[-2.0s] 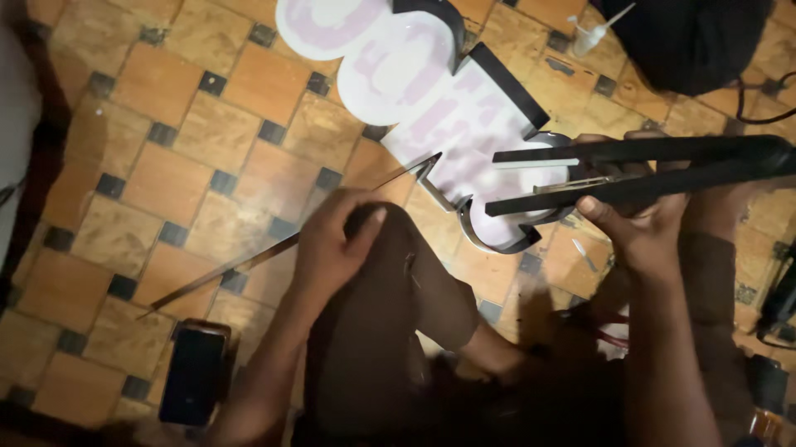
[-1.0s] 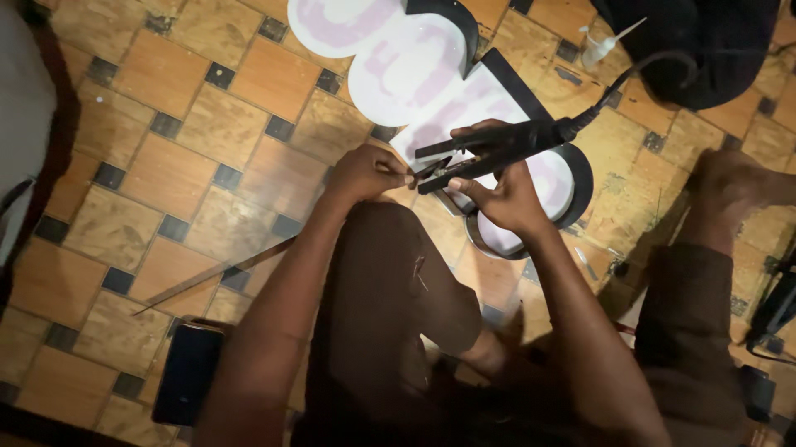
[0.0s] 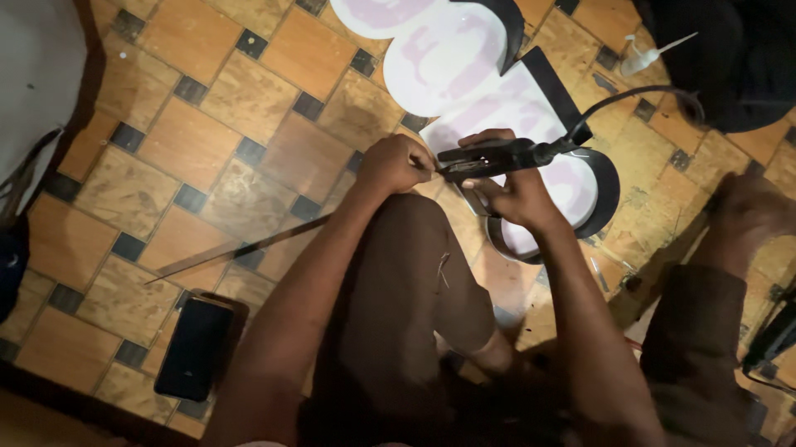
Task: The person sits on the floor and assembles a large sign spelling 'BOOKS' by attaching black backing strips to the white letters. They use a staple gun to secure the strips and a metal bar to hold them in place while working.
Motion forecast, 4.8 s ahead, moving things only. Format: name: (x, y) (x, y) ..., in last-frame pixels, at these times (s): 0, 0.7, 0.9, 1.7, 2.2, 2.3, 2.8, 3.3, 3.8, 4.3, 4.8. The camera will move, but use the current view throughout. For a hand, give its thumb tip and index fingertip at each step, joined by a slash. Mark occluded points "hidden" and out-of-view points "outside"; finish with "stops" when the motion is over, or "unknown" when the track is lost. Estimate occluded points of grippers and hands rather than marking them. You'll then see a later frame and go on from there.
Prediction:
black corded hair straightener: (493, 158) (536, 176) (515, 153) (473, 177) (465, 151) (464, 152) (461, 155) (468, 150) (468, 149) (453, 153) (458, 157)
long black plastic strip: (302, 228) (344, 243) (324, 224) (300, 245) (301, 225) (303, 224) (303, 231) (289, 231) (242, 250) (241, 259) (257, 248)
left hand: (434, 178)/(432, 168) (470, 194)/(469, 185) (456, 180)/(454, 171) (426, 185)/(428, 174) (422, 181)/(424, 165) (421, 180)/(420, 167) (438, 188)/(432, 149) (443, 192)/(432, 166) (447, 189)/(435, 162) (446, 181)/(452, 146) (458, 186)/(446, 152)
right hand: (463, 186)/(469, 143) (508, 206)/(513, 165) (489, 187)/(494, 145) (453, 194)/(454, 156) (459, 185)/(464, 134) (458, 187)/(465, 133) (462, 186)/(465, 133) (456, 185)/(460, 152) (457, 182)/(459, 147) (444, 179)/(454, 152) (449, 183)/(450, 160)

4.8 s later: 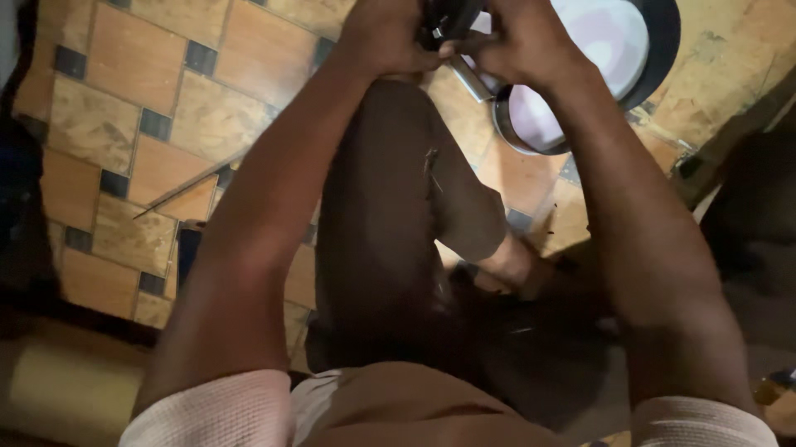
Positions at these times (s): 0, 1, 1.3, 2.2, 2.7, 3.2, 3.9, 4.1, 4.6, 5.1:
black corded hair straightener: (450, 12) outside outside outside outside outside outside outside stops
long black plastic strip: (231, 163) (244, 151) (245, 150) (253, 147) (253, 145) (253, 145) (255, 147) (255, 147) (259, 146) (292, 130)
left hand: (459, 58)/(440, 11) (448, 57)/outside (444, 59)/(433, 12) (443, 65)/(433, 14) (445, 61)/(432, 12) (442, 65)/(432, 14) (446, 64)/(433, 15) (443, 64)/(433, 18) (418, 64)/(417, 11) (397, 123)/(377, 74)
right hand: (443, 53)/(441, 20) (441, 55)/(441, 9) (437, 52)/(436, 7) (434, 53)/outside (436, 52)/(438, 1) (437, 51)/(440, 7) (438, 54)/(441, 9) (439, 53)/(438, 6) (443, 49)/(444, 12) (438, 55)/(437, 7)

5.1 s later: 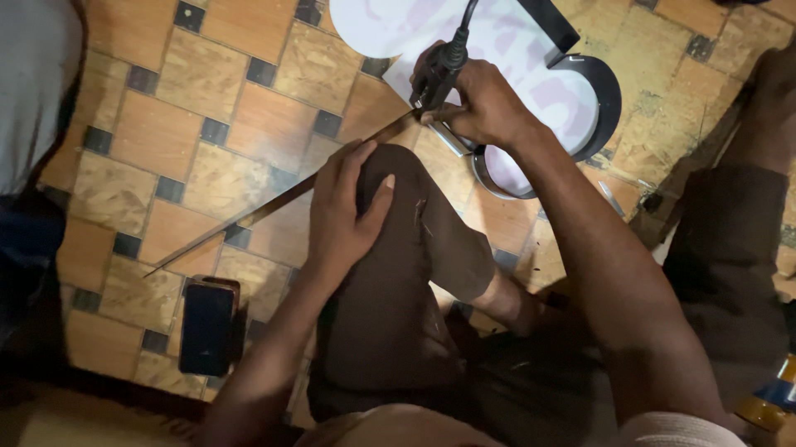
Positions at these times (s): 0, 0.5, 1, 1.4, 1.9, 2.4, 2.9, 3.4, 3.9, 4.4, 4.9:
black corded hair straightener: (439, 76) (439, 73) (441, 74) (441, 74) (441, 76) (443, 77) (450, 53) (457, 57) (478, 44) (486, 42) (486, 46)
long black plastic strip: (298, 190) (298, 190) (298, 190) (298, 190) (298, 190) (298, 190) (303, 178) (240, 81) (290, 163) (272, 179) (208, 112)
left hand: (389, 182)/(370, 142) (390, 181)/(371, 143) (391, 182)/(372, 144) (391, 181)/(372, 143) (391, 182)/(373, 144) (391, 184)/(372, 147) (321, 171)/(319, 153) (269, 88)/(282, 90) (308, 184)/(310, 161) (315, 185)/(307, 164) (264, 120)/(280, 114)
right hand: (421, 124)/(418, 88) (423, 124)/(419, 85) (424, 123)/(421, 88) (426, 118)/(422, 89) (423, 123)/(423, 95) (422, 124)/(423, 95) (427, 108)/(424, 63) (437, 113)/(425, 65) (445, 93)/(450, 42) (450, 91)/(454, 39) (447, 103)/(451, 45)

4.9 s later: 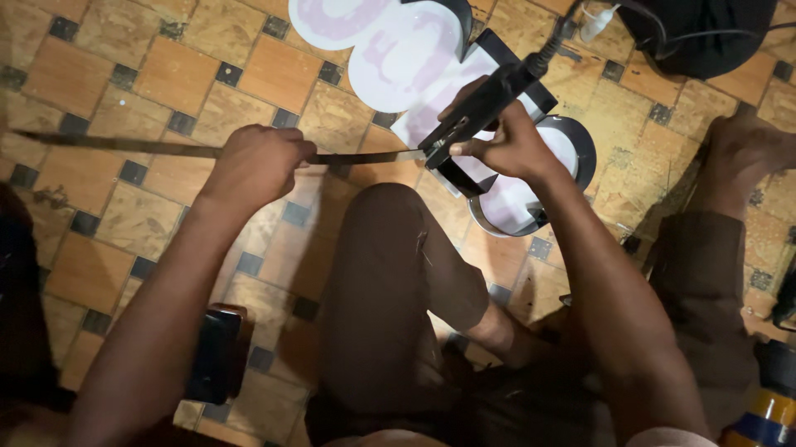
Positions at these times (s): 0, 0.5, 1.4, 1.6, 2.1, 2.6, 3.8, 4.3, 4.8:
black corded hair straightener: (481, 109) (469, 116) (460, 101) (467, 108) (462, 114) (462, 115) (460, 117) (460, 113) (459, 108)
long black plastic strip: (243, 154) (271, 196) (287, 220) (285, 214) (275, 127) (270, 117) stops
left hand: (288, 162)/(302, 158) (299, 195)/(311, 186) (319, 223)/(318, 208) (318, 216)/(322, 202) (294, 138)/(308, 137) (294, 129)/(308, 129) (293, 133)/(305, 131) stops
right hand: (448, 154)/(452, 108) (444, 161)/(441, 120) (440, 147)/(432, 110) (445, 154)/(439, 118) (439, 158)/(432, 121) (438, 158)/(433, 122) (435, 160)/(431, 124) (436, 158)/(432, 120) (434, 155)/(428, 117)

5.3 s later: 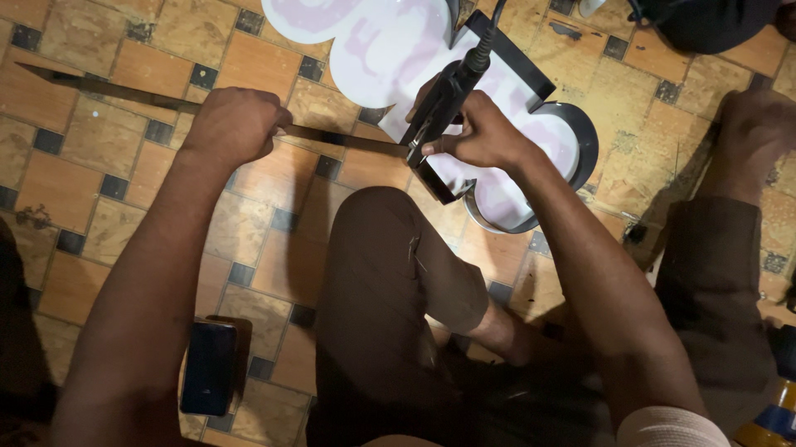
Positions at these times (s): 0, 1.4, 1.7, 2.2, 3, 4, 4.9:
black corded hair straightener: (444, 106) (585, 226) (588, 204) stops
long black plastic strip: (243, 118) (286, 96) (366, 80) (386, 54) (406, 77) stops
left hand: (269, 130)/(281, 125) (276, 118)/(286, 96) (334, 84)/(354, 65) (386, 50)/(409, 31) (486, 137)/(459, 115) (482, 136)/(444, 106) (484, 136)/(443, 78)
right hand: (421, 153)/(416, 113) (563, 226)/(612, 224) (526, 147)/(540, 110) (467, 144)/(487, 119) (457, 144)/(492, 117) (485, 180)/(507, 147) (476, 144)/(491, 116)

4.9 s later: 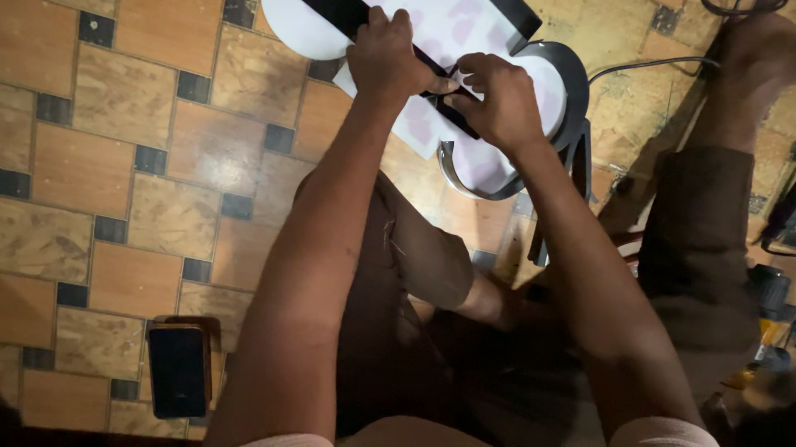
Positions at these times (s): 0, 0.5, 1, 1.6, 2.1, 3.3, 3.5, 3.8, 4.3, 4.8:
long black plastic strip: (358, 25) (357, 19) (361, 21) (370, 33) (368, 29) (334, 0) (337, 3) outside outside outside
left hand: (456, 89)/(404, 19) (418, 65)/(408, 25) (434, 51)/(421, 36) (435, 129)/(440, 118) (463, 127)/(464, 130) (457, 141)/(463, 131) (410, 68)/(421, 64) (452, 69)/(444, 65) (444, 58)/(434, 68) (447, 57)/(434, 40)
right hand: (447, 99)/(462, 64) (429, 103)/(462, 78) (431, 104)/(460, 80) (438, 98)/(458, 75) (436, 101)/(459, 69) (436, 97)/(459, 65) (433, 98)/(456, 69) (434, 99)/(456, 59) (429, 103)/(454, 58) (430, 106)/(454, 62)

